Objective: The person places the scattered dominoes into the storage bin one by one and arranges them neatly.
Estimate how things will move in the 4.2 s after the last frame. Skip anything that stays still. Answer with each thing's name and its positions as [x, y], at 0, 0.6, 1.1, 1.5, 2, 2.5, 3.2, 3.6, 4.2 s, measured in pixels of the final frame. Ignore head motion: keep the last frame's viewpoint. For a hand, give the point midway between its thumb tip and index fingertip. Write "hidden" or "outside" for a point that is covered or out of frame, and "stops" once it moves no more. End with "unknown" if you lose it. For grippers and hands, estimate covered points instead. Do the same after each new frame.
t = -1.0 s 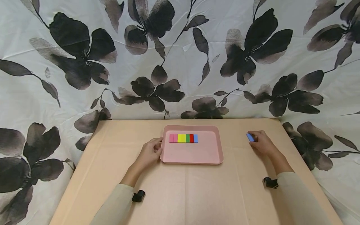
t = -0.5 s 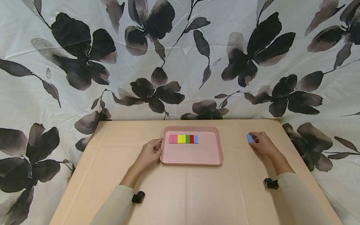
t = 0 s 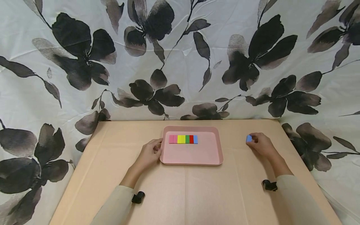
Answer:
blue domino: [249, 139] [242, 137] [231, 138] [222, 138] [208, 141] [201, 144] [200, 145] [200, 145] hidden
right hand: [248, 139] [241, 138] [231, 139] [221, 140] [207, 143] [199, 146] stops

